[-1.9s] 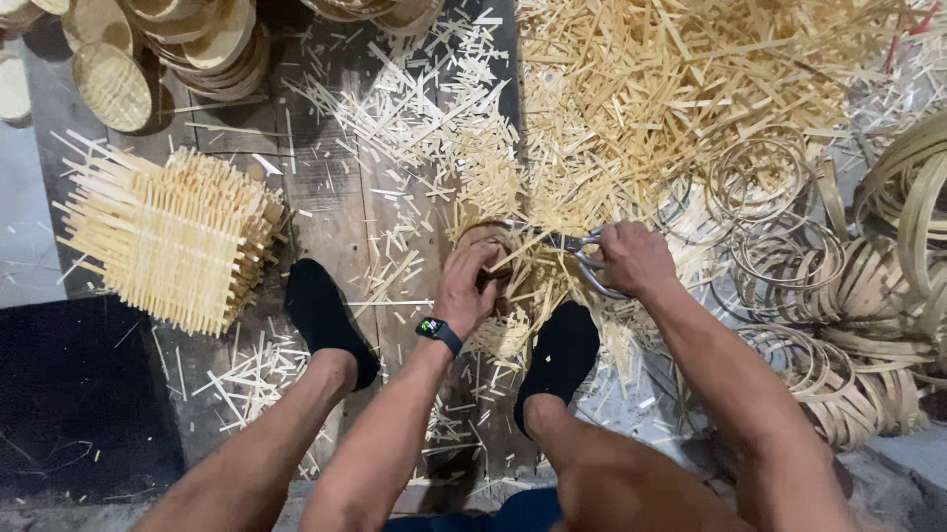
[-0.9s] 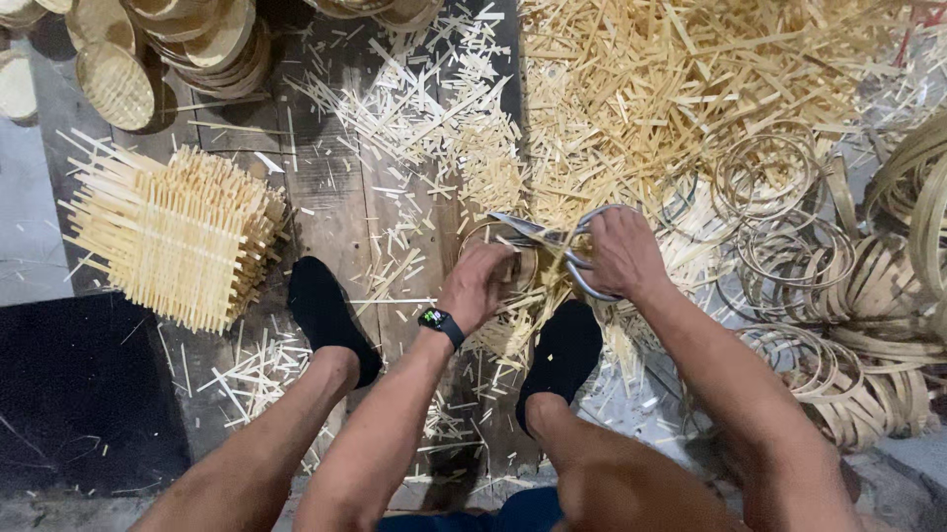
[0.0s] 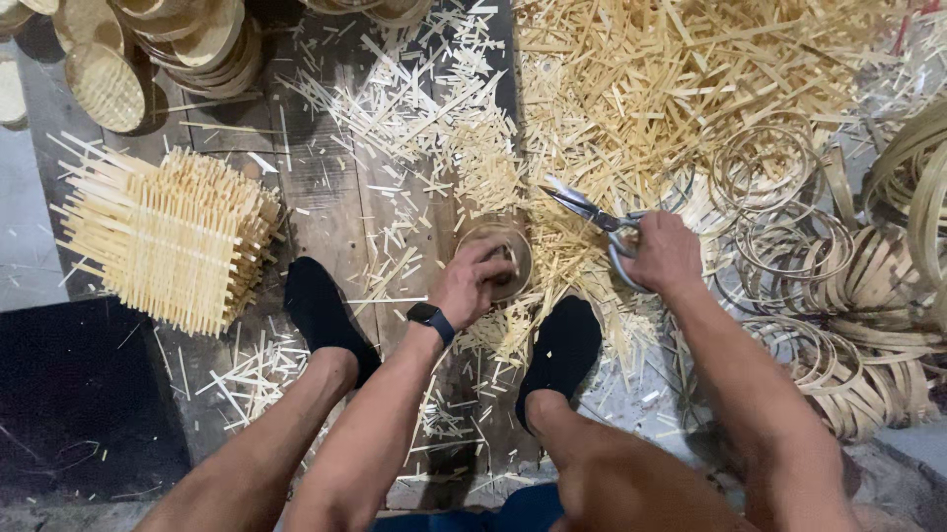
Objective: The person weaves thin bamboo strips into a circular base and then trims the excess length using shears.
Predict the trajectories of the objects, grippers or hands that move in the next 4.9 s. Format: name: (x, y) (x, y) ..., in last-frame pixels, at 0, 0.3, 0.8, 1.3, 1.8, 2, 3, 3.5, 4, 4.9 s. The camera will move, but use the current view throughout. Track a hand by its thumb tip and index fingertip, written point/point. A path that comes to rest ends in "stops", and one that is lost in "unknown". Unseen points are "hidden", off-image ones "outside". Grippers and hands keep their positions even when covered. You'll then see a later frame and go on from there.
large metal shears: (607, 225) (573, 242) (600, 236) (649, 218) stops
round wooden mold with block handle: (494, 262) (506, 255) (507, 262) (521, 270) (519, 278) (509, 277) (516, 274) (528, 256) (523, 247) (544, 262)
small round woven bamboo tray: (493, 262) (502, 256) (502, 264) (515, 272) (514, 277) (506, 276) (512, 271) (515, 249) (504, 237) outside
left hand: (487, 281)/(511, 267) (514, 288)/(522, 269) (514, 287)/(524, 280) (515, 242)/(516, 230) (501, 240)/(497, 229) (479, 268)/(472, 262) (502, 288)/(503, 283) (509, 237)/(507, 218) (492, 205)/(498, 200) (483, 161)/(483, 168)
right hand: (607, 249)/(644, 234) (582, 259)/(611, 235) (620, 248)/(639, 245) (547, 261)/(549, 257) (544, 266)/(551, 266) (541, 277)/(541, 277) (539, 291)/(543, 306) (523, 255)/(539, 248) (537, 236)/(541, 240) (561, 247)/(558, 254)

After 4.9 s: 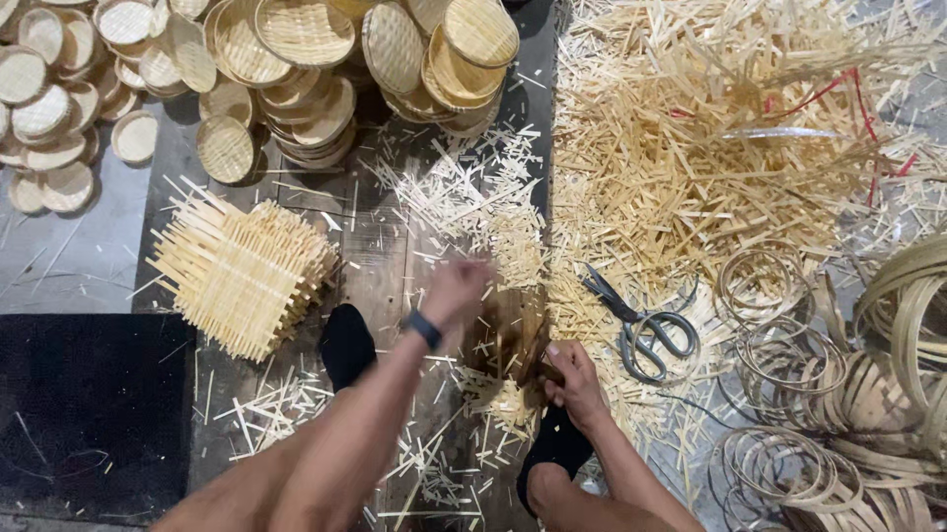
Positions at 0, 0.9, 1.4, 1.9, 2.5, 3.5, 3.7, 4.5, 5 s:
round wooden mold with block handle: (539, 359) (503, 347) (504, 355) hidden hidden hidden hidden hidden hidden
woven bamboo mat: (241, 279) (236, 286) (411, 302) (511, 338) (518, 341) (527, 329) (538, 320) (519, 339) (519, 339)
woven bamboo mat: hidden hidden (416, 289) (510, 333) (360, 274) stops
thin bamboo ring: hidden hidden hidden hidden hidden hidden (788, 309) (646, 490) (549, 453)
left hand: (496, 268)/(495, 273) (282, 325)/(262, 311) (424, 355)/(432, 339) (468, 327)/(454, 321) (429, 321)/(409, 302) (500, 334)/(480, 315) (495, 320)/(463, 299) (586, 380)/(592, 412) (493, 337)/(503, 397)
right hand: (553, 347)/(551, 354) (534, 357)/(526, 372) (570, 357)/(554, 358) (551, 353)/(559, 360) (550, 353)/(565, 354) (601, 323)/(607, 327) (733, 310)/(757, 301) (632, 444)/(622, 421) (511, 413)/(523, 395)

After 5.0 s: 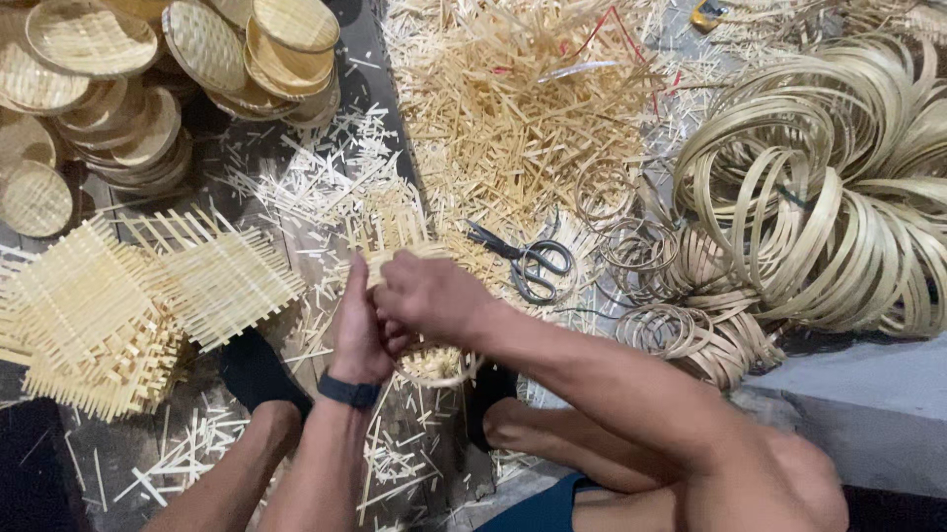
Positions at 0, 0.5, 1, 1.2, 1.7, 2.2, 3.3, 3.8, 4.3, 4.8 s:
woven bamboo mat: (397, 273) (397, 273) (397, 273) (397, 273) (397, 273) (403, 290) (398, 281) (398, 276) (405, 263) (415, 285)
thin bamboo ring: (432, 337) (409, 301) (401, 297) (408, 288) (413, 285) (410, 295) (408, 290) (404, 287) (412, 278) (413, 284)
left hand: (351, 256)/(377, 305) (352, 259)/(360, 275) (343, 261)/(355, 276) (358, 280)/(352, 275) (371, 276)/(365, 272) (370, 297)/(365, 283) (369, 257)/(365, 251) (381, 233)/(382, 232) (386, 214)/(382, 221) (415, 312)/(419, 314)
right hand: (389, 316)/(394, 297) (408, 247)/(412, 270) (411, 263)/(411, 276) (424, 270)/(429, 266) (435, 265)/(439, 260) (434, 280)/(437, 273) (401, 286)/(410, 310) (383, 305)/(388, 328) (397, 220)/(410, 239) (585, 250)/(600, 243)

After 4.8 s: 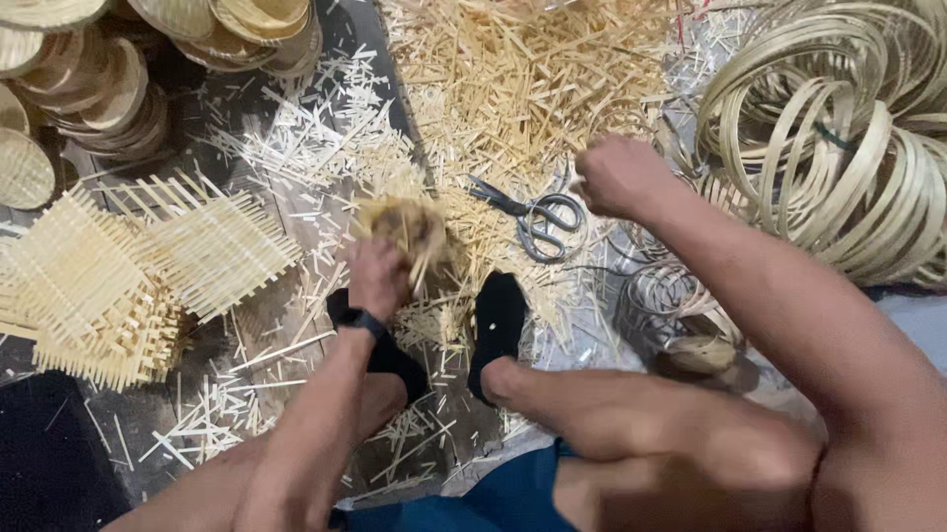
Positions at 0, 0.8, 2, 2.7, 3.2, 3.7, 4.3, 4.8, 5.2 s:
large metal shears: (528, 214) (528, 218) (487, 248) (495, 252) (509, 253) (500, 234) (526, 213) (513, 243) (482, 221)
round wooden mold with block handle: (405, 233) (405, 203) (421, 221) (421, 221) (421, 221) (421, 221) (420, 222) stops
woven bamboo mat: (405, 236) (403, 203) (418, 220) stops
thin bamboo ring: (405, 236) (405, 204) (419, 221) stops
thin bamboo ring: hidden hidden (491, 218) (520, 217) (553, 224) (547, 215) stops
left hand: (402, 262)/(406, 264) (420, 197)/(407, 160) (464, 211)/(465, 214) (494, 225)/(487, 221) (486, 228)/(488, 218) (491, 216)/(487, 203) (406, 211)/(414, 185) (406, 215)/(392, 183) (418, 208)/(394, 182)
right hand: (576, 192)/(592, 184) (532, 213)/(536, 203) (489, 238)/(499, 210) (510, 238)/(507, 236) (576, 218)/(572, 227) (499, 239)/(513, 200) (491, 204)/(495, 214) (480, 225)/(505, 242) (489, 217)/(510, 211)

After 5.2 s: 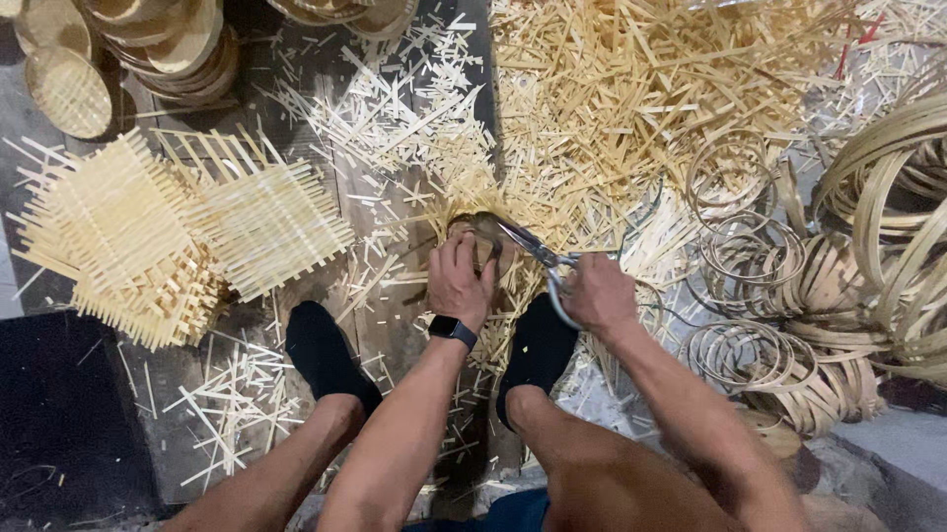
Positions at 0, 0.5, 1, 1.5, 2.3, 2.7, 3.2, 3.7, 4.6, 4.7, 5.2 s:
large metal shears: (547, 262) (572, 257) (561, 245) (541, 243) (542, 247) (542, 248) (569, 244) (595, 236) stops
round wooden mold with block handle: (473, 244) (479, 255) (478, 257) (474, 260) (475, 265) (476, 264) (472, 265) (493, 281) (475, 269) (474, 268) (486, 272)
woven bamboo mat: (473, 241) (479, 252) (478, 254) (475, 258) (476, 264) (477, 264) (474, 265) (494, 275) (477, 269) stops
thin bamboo ring: (473, 244) (479, 254) (478, 255) (475, 258) (476, 264) (477, 264) (474, 265) (494, 275) (477, 269) stops
left hand: (488, 266)/(468, 234) (468, 283)/(484, 245) (494, 276)/(487, 237) (462, 273)/(485, 236) (474, 280)/(494, 247) (485, 283)/(501, 254) (475, 292)/(499, 268) (477, 253)/(475, 246) (461, 292)/(463, 289) (455, 290)/(458, 289) (466, 241)/(473, 236)
right hand: (563, 283)/(588, 279) (575, 266)/(598, 253) (567, 264)/(596, 242) (569, 256)/(587, 242) (562, 255)/(583, 243) (565, 260)/(590, 256) (581, 253)/(600, 253) (529, 253)/(529, 247) (507, 278)/(512, 291) (507, 276)/(512, 295) (483, 275)/(502, 272)

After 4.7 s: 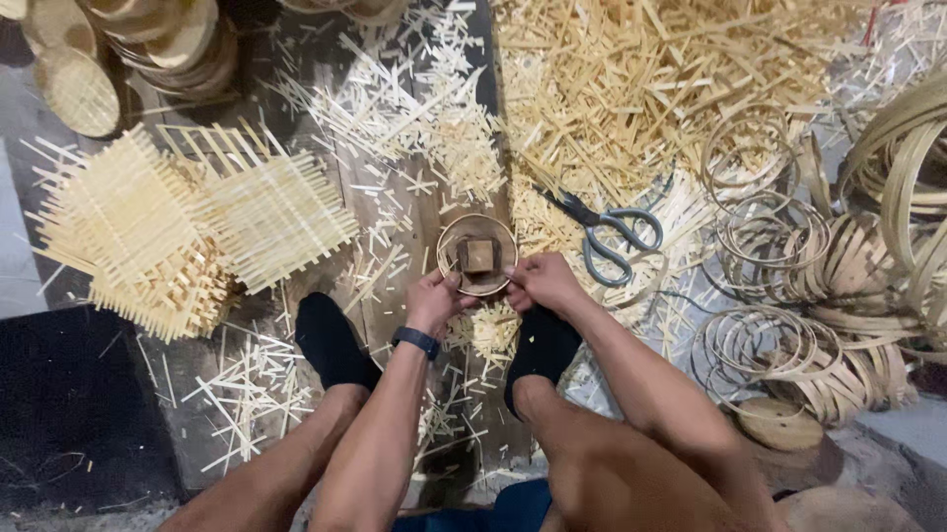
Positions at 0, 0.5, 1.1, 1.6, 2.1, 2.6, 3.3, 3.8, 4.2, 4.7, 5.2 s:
round wooden mold with block handle: (478, 254) (483, 257) (505, 262) (467, 255) (468, 259) hidden hidden hidden hidden hidden hidden
woven bamboo mat: (478, 254) (478, 249) outside outside outside hidden hidden hidden hidden hidden hidden
woven bamboo mat: (277, 219) (277, 219) (277, 219) (277, 219) (269, 199) (466, 245) (473, 248) stops
thin bamboo ring: (478, 254) (478, 249) outside outside outside hidden hidden hidden hidden hidden hidden
thin bamboo ring: (629, 281) (629, 281) (629, 281) (629, 281) (629, 281) (629, 281) (629, 281) (706, 302) (672, 289) (581, 323) (566, 314)
left hand: (454, 276)/(458, 275) (460, 226)/(470, 221) outside (446, 233)/(445, 228) (295, 235)/(305, 241) (436, 285)/(436, 292) (433, 261)/(423, 259) (426, 236)/(401, 220) (591, 232)/(594, 216) (523, 191)/(541, 251) (488, 202)/(518, 264)
right hand: (506, 261)/(512, 280) (480, 260)/(499, 258) (518, 256)/(520, 262) (489, 249)/(481, 245) (492, 248)/(499, 244) (508, 254)/(517, 250) (535, 246)/(546, 231) (727, 280)/(712, 291) (690, 214)/(632, 233) (549, 270)/(542, 247) (530, 263)/(524, 247)

